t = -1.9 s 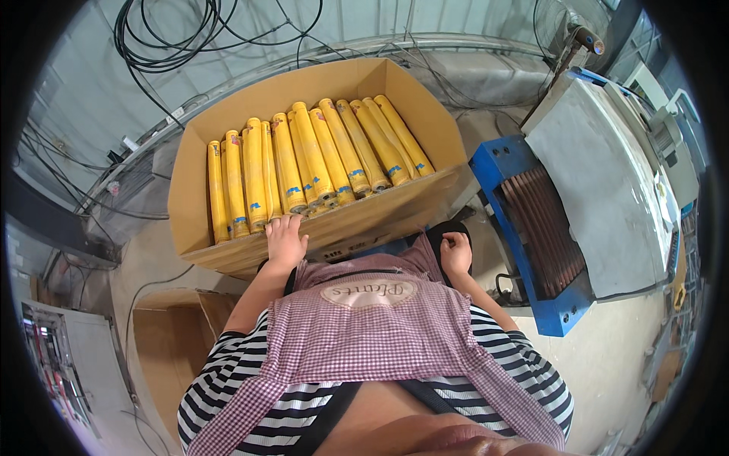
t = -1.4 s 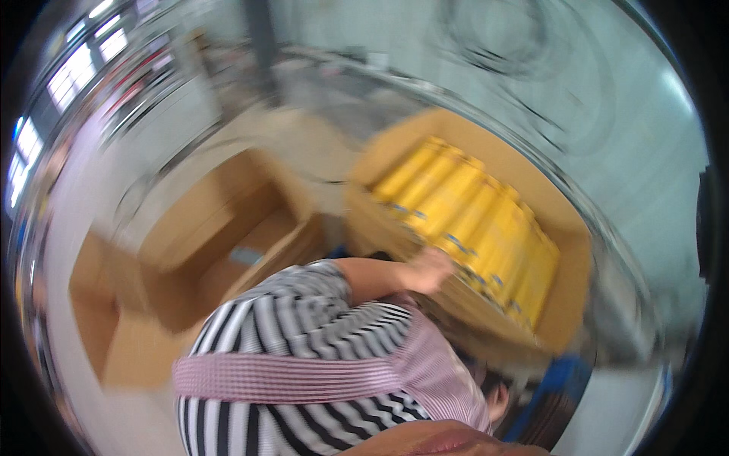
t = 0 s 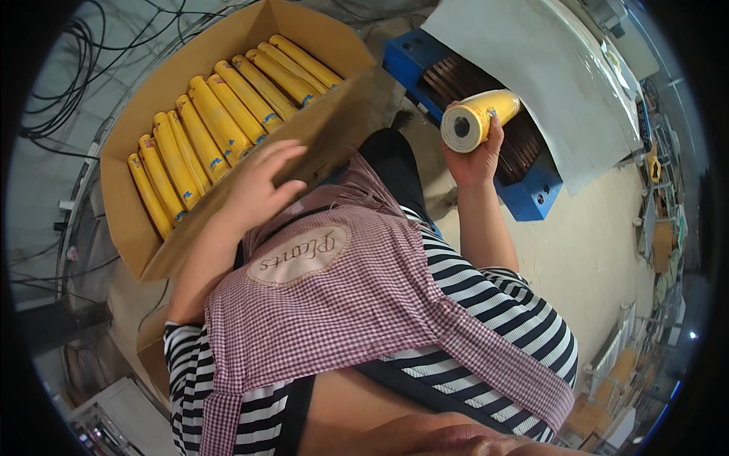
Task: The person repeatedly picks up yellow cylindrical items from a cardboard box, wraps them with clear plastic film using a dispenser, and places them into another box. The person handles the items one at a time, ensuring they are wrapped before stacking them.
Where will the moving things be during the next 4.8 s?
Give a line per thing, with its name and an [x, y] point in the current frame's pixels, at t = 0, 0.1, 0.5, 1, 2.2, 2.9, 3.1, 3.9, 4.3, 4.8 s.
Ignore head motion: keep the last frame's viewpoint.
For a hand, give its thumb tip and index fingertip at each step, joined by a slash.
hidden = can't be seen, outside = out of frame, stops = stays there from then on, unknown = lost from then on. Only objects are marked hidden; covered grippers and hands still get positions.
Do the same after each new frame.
yellow shrink-wrapped roll: [487, 114] [473, 110] [368, 97] [275, 192] [176, 118] [176, 161] stops
left hand: [301, 186]/[303, 149] [334, 193]/[337, 142] [249, 202]/[258, 176] [204, 258]/[229, 243] [190, 175]/[173, 177] [236, 240]/[209, 220] [250, 274]/[229, 261] [261, 281]/[243, 268] [261, 285]/[248, 280] [257, 285]/[251, 283]
right hand: [497, 116]/[468, 102] [484, 118]/[451, 99] [380, 119]/[373, 87] [298, 221]/[265, 114] [278, 156]/[273, 142] [318, 117]/[308, 101] [326, 112]/[321, 98] [232, 220]/[218, 212] [221, 227]/[207, 220] [416, 152]/[421, 136]

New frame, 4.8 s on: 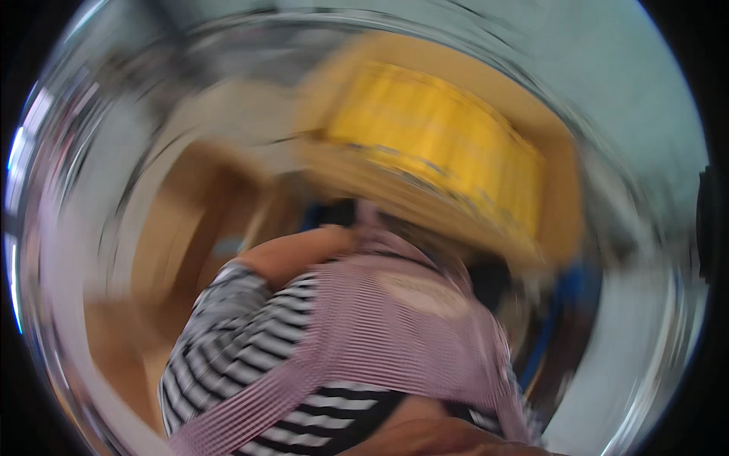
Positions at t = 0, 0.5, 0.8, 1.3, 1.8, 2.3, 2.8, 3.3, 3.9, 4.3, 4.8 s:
yellow shrink-wrapped roll: hidden [556, 363] [547, 362] [545, 344] [518, 315] [482, 287] [444, 266] [393, 226] [447, 134] [433, 93] [406, 108]
yellow shrink-wrapped roll: hidden hidden hidden hidden [576, 358] [562, 339] [559, 331] [551, 334] [503, 200] [459, 113] [426, 127]
left hand: [333, 248]/[329, 241] [358, 214]/[352, 213] [351, 229]/[352, 227] [386, 218]/[402, 212] [484, 282]/[493, 269] [388, 224]/[403, 212] [317, 212]/[340, 203] [262, 203]/[282, 192] [353, 180]/[367, 161] [405, 102]/[385, 95] [384, 186]/[388, 159]
right hand: [503, 309]/[515, 303] [514, 362]/[512, 364] [559, 363]/[559, 382] [540, 343]/[539, 334] [529, 328]/[519, 303] [552, 325]/[546, 319] [547, 307]/[533, 301] [559, 331]/[552, 324] [518, 241]/[511, 216] [483, 134]/[477, 139] [479, 240]/[484, 232]

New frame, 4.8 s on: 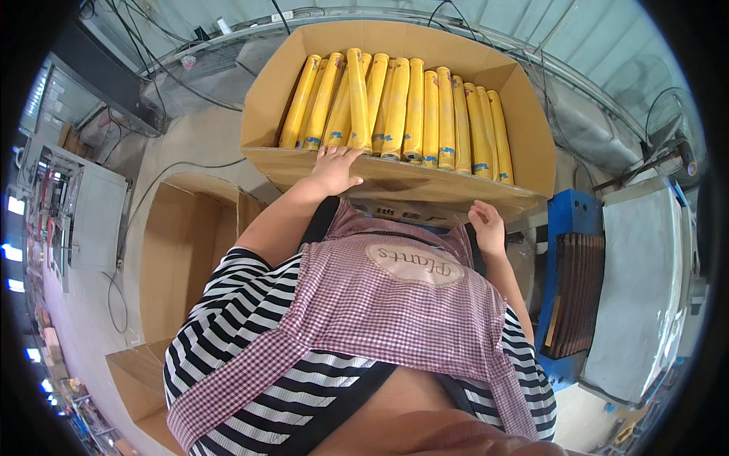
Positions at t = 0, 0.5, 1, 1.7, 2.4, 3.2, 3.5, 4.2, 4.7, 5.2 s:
yellow shrink-wrapped roll: [358, 98] [358, 98] [335, 88] [334, 100] stops
left hand: [360, 179]/[359, 151] [361, 159]/[348, 157] [359, 136]/[341, 131] [355, 134]/[346, 128] [376, 186]/[381, 168] [375, 189]/[375, 173] [377, 188]/[377, 173] [375, 185]/[377, 169] [373, 186]/[376, 166] [369, 184]/[374, 163]
right hand: [470, 213]/[474, 204] [461, 209]/[471, 176] [457, 224]/[469, 180] [455, 220]/[469, 177] [455, 224]/[467, 187] [496, 255]/[503, 245] [493, 251]/[500, 240] [491, 251]/[499, 241] [496, 254]/[508, 248] [568, 330]/[570, 334]

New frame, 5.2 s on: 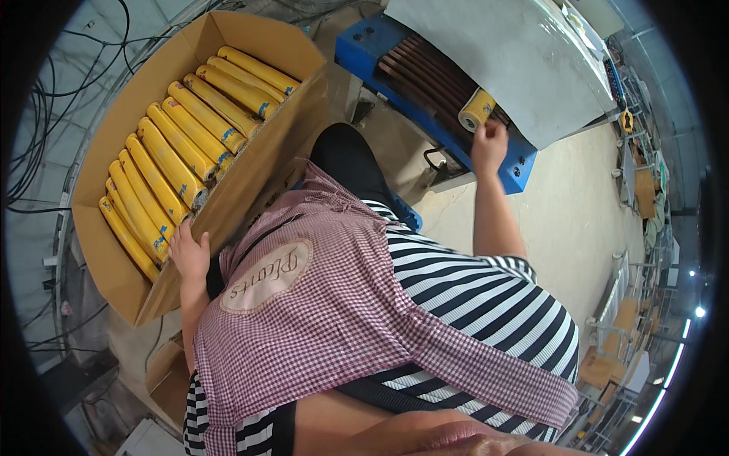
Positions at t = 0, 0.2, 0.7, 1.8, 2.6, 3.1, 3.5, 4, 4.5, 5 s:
yellow shrink-wrapped roll: [478, 109] [479, 117] [453, 94] [231, 206] [241, 123] [248, 57] [255, 70] stops
left hand: [204, 236]/[189, 220] [204, 233]/[189, 216] [207, 227]/[188, 206] [196, 318]/[217, 301] [241, 244]/[235, 207] [233, 255]/[232, 234] [206, 230]/[195, 210] [203, 229]/[191, 222] [215, 220]/[210, 220] [209, 214]/[211, 211]
right hand: [477, 125]/[484, 125] [469, 102]/[501, 107] [477, 88]/[453, 77] [247, 81]/[213, 73] [216, 146]/[224, 133] [266, 99]/[271, 96] [328, 144]/[327, 140] [362, 133]/[359, 130] [354, 139]/[350, 134] [353, 135]/[351, 129]

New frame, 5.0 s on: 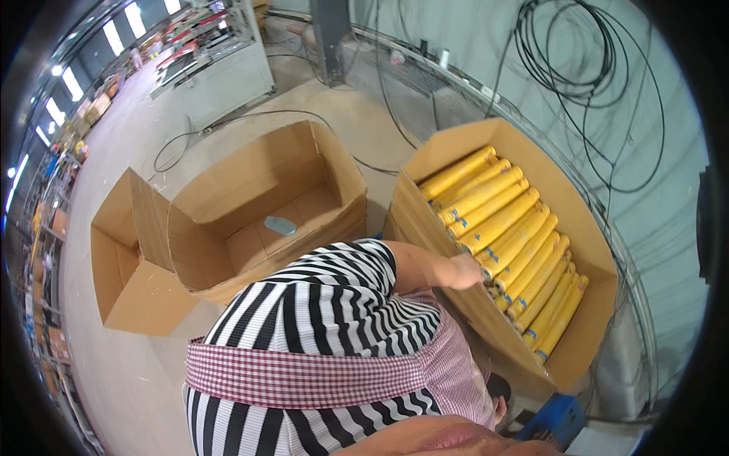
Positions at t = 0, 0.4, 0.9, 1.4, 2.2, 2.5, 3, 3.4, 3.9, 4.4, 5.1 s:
left hand: [472, 282]/[473, 283] [458, 270]/[465, 265] [460, 268]/[466, 264] [459, 269]/[466, 266] [470, 286]/[476, 281] [463, 293]/[477, 284] [462, 278]/[472, 273] [466, 272]/[476, 267] [461, 275]/[472, 269] [463, 272]/[473, 264] [462, 267]/[473, 261]
right hand: [494, 400]/[499, 398] [491, 411]/[496, 409] [479, 427]/[483, 425] [487, 422]/[491, 418] [514, 406]/[512, 401] [523, 397]/[520, 393] [492, 446]/[495, 442] [466, 452]/[468, 451] [481, 446]/[483, 444] outside unknown

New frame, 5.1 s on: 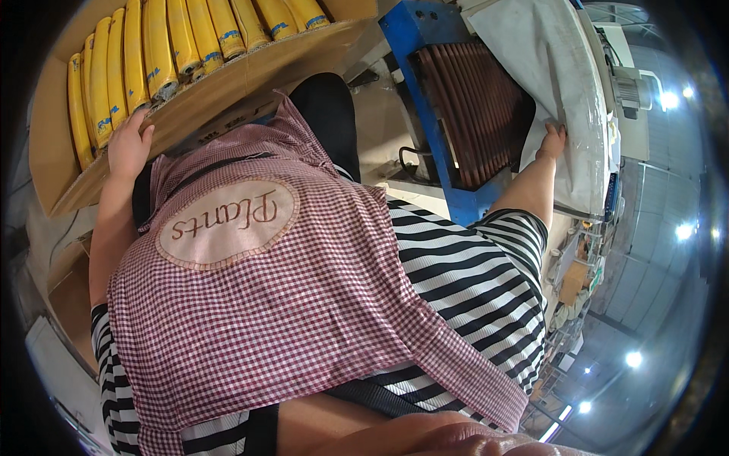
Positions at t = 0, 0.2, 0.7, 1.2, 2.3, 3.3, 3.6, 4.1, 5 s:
yellow shrink-wrapped roll: hidden hidden hidden hidden [489, 133] [457, 129] [414, 94] [315, 125] [246, 162]
yellow shrink-wrapped roll: hidden hidden hidden hidden hidden hidden hidden [480, 117] [466, 129]
grey machine curtain flap: [547, 85] [549, 88] [558, 113] stops
left hand: [148, 126]/[145, 109] [148, 125]/[146, 109] [151, 125]/[149, 109] [155, 124]/[152, 107] [156, 124]/[153, 110] [182, 117]/[181, 83] [292, 90]/[294, 60] [176, 151]/[183, 125] [87, 208]/[97, 170]
right hand: [547, 122]/[560, 123] [541, 129]/[557, 130] [471, 124]/[474, 119] [440, 84]/[440, 78] [415, 91]/[415, 85] [447, 124]/[431, 114] [359, 84]/[345, 70] [446, 124]/[427, 110] [415, 117]/[398, 109]

